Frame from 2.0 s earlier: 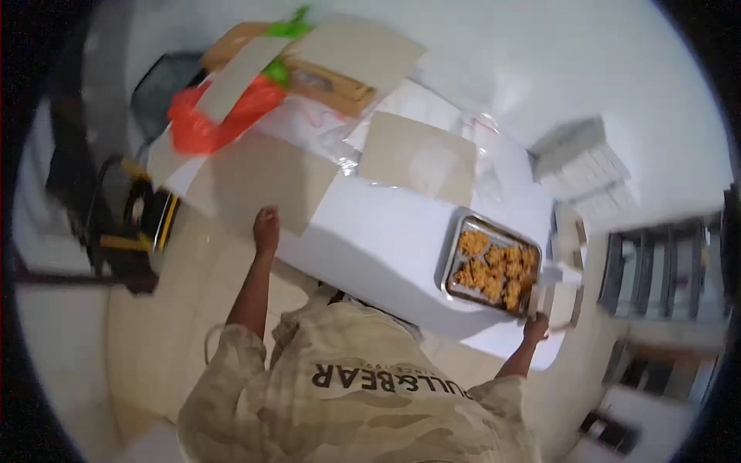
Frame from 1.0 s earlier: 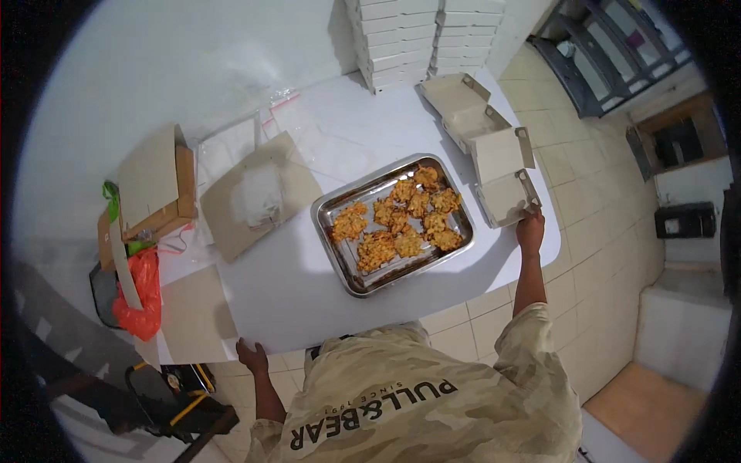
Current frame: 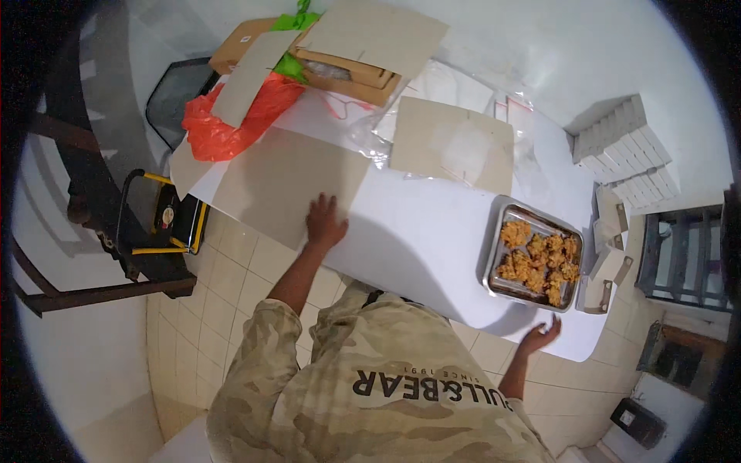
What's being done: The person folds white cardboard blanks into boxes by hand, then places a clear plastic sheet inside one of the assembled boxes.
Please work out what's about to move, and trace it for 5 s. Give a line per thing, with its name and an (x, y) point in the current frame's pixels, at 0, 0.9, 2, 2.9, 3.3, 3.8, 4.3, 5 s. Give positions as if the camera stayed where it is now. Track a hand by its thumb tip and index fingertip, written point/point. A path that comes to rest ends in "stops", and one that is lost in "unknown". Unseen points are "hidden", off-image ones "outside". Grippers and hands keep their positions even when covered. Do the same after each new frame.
flat grey cardboard blank: (299, 188) (309, 201) (289, 180) stops
white and grey cardboard box blank: (453, 145) (453, 145) (453, 145) (424, 137) (393, 185) (366, 216) (365, 266) (399, 249)
clear plastic sheet: (464, 150) (464, 150) (464, 150) (444, 136) (423, 147) (435, 135) (427, 126) (427, 126)
left hand: (345, 222)/(332, 197) (259, 204)/(253, 207) (294, 188)/(288, 178) (360, 163)/(344, 161) (312, 225)/(298, 225) (289, 272)/(284, 269) (307, 299)/(304, 293) (341, 273)/(346, 266)
right hand: (545, 324)/(556, 316) (358, 246)/(376, 218) (434, 237)/(437, 232) (434, 160)/(439, 139) (417, 159)/(420, 137) (426, 157)/(444, 137) (418, 290)/(443, 264) (353, 288)/(352, 269)

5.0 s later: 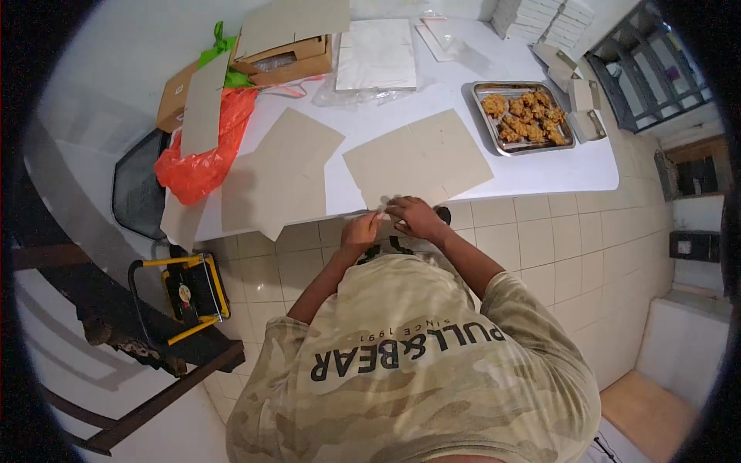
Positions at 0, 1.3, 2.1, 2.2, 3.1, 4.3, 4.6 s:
white and grey cardboard box blank: (418, 164) (420, 158) (424, 148) (425, 151) (431, 154) (440, 143) (441, 142)
left hand: (379, 218)/(379, 212) (362, 167)/(355, 168) (373, 181)/(364, 184) (377, 184)/(367, 182) (386, 193)/(379, 190) (405, 183)/(403, 183) (406, 177)/(403, 176)
right hand: (397, 226)/(387, 207) (395, 219)/(381, 203) (419, 218)/(418, 200) (416, 216)/(417, 204) (437, 212)/(444, 214) (437, 200)/(439, 200) (435, 201)/(441, 199)

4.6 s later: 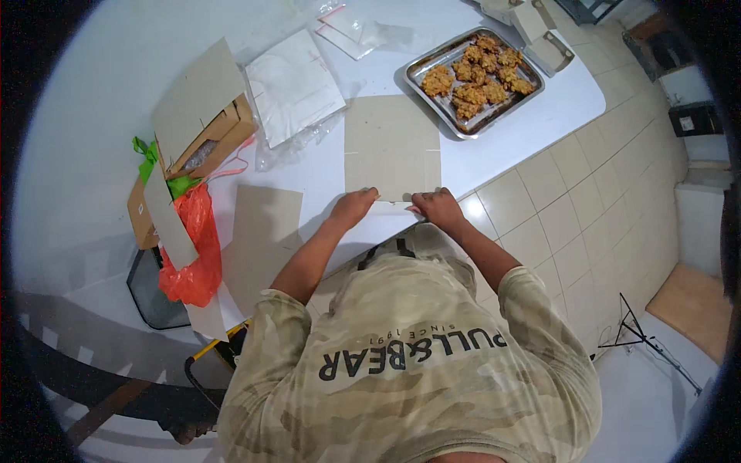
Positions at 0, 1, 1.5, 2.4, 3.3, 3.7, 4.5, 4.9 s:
white and grey cardboard box blank: (393, 150) (392, 156) (388, 168) (387, 164) (388, 174) stops
left hand: (376, 200)/(373, 199) (371, 217)/(368, 194) (366, 228)/(361, 209) (361, 197)/(336, 186) (389, 205)/(368, 187) (350, 202)/(342, 194) (362, 174)/(343, 167) (368, 182)/(360, 168)
right hand: (414, 211)/(420, 204) (431, 214)/(430, 195) (431, 218)/(442, 206) (391, 207)/(410, 179) (389, 229)/(392, 198) (426, 211)/(422, 193) (416, 178)/(436, 166) (423, 172)/(445, 164)

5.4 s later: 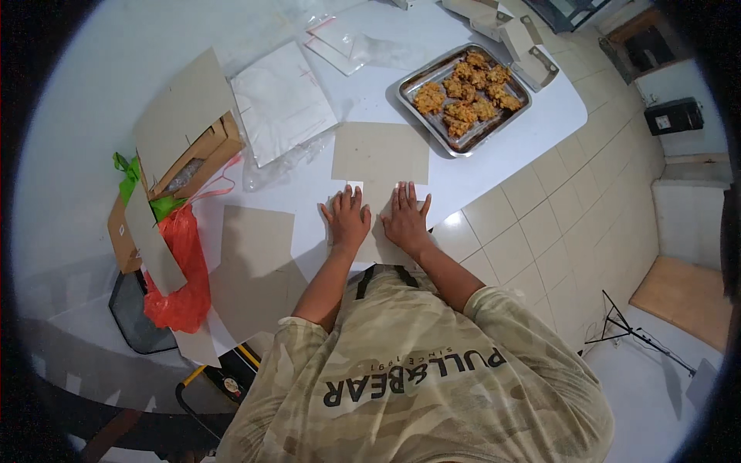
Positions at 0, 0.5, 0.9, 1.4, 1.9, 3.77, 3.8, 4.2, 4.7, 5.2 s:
white and grey cardboard box blank: (379, 189) (379, 192) (379, 205) (378, 204) (378, 206) (389, 213) (389, 212) (386, 212) (387, 210) (385, 206)
left hand: (366, 209)/(357, 190) (355, 159)/(329, 149) (353, 186)/(331, 169) (370, 181)/(347, 162) (355, 181)/(343, 169) (376, 181)/(363, 159) (377, 181)/(364, 159) (372, 176)/(362, 156) (380, 178)/(373, 157) (365, 170)/(351, 148)
right hand: (382, 217)/(397, 187) (409, 166)/(432, 143) (411, 182)/(427, 158) (379, 185)/(398, 161) (400, 181)/(405, 164) (386, 181)/(393, 151) (386, 181)/(394, 151) (380, 176)/(390, 152) (386, 169)/(391, 149) (379, 165)/(375, 141)

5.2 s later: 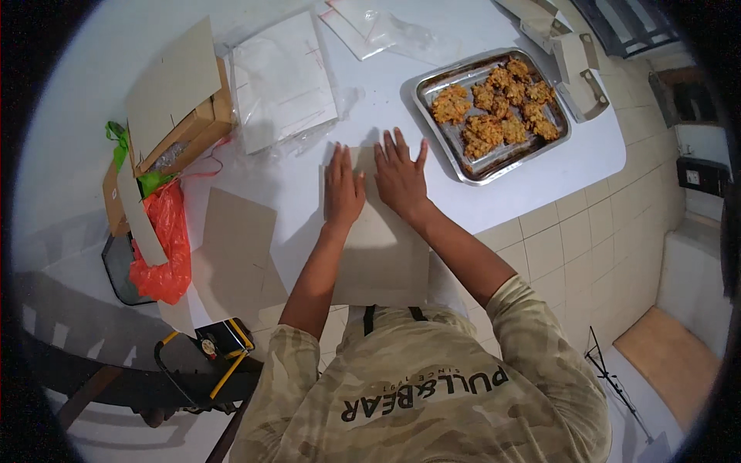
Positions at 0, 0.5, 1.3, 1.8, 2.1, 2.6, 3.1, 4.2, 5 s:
white and grey cardboard box blank: (376, 220) (381, 221) (380, 239) (379, 240) (379, 245) (378, 240) (361, 203) (357, 186) (354, 191)
left hand: (363, 175)/(351, 148) (337, 162)/(316, 148) (345, 189)/(351, 177) (354, 206)/(362, 181) (370, 211)/(374, 183) (354, 209)/(362, 187) (311, 143)/(307, 134) (337, 251)/(334, 247) (317, 206)/(308, 204)
right hand: (379, 172)/(380, 145) (386, 188)/(395, 158) (395, 174)/(387, 168) (391, 211)/(386, 181) (384, 209)/(382, 178) (413, 208)/(410, 180) (399, 161)/(406, 141) (415, 241)/(411, 234) (383, 167)/(388, 147)

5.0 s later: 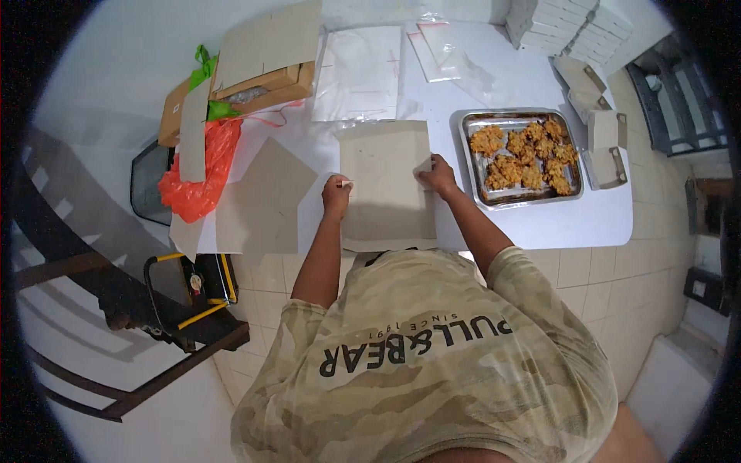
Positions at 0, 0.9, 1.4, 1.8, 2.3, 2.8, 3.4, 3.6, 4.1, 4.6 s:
white and grey cardboard box blank: (387, 185) (378, 169) (392, 231) (391, 243) (391, 144) (393, 188) (395, 199) (394, 187) (344, 168) (370, 202)
left hand: (351, 186)/(344, 181) (340, 169)/(342, 158) (356, 242)/(365, 230) (352, 250)/(364, 247) (356, 158)/(353, 155) (364, 193)/(360, 182) (370, 204)/(370, 195) (350, 196)/(346, 186) (337, 197)/(331, 196) (335, 195)/(333, 182)
right hand: (417, 174)/(427, 160) (420, 165)/(423, 155) (431, 250)/(420, 235) (427, 271)/(418, 253) (430, 154)/(434, 150) (422, 189)/(427, 182) (423, 203)/(426, 192) (419, 200)/(423, 190) (358, 251)/(356, 245) (392, 171)/(398, 161)

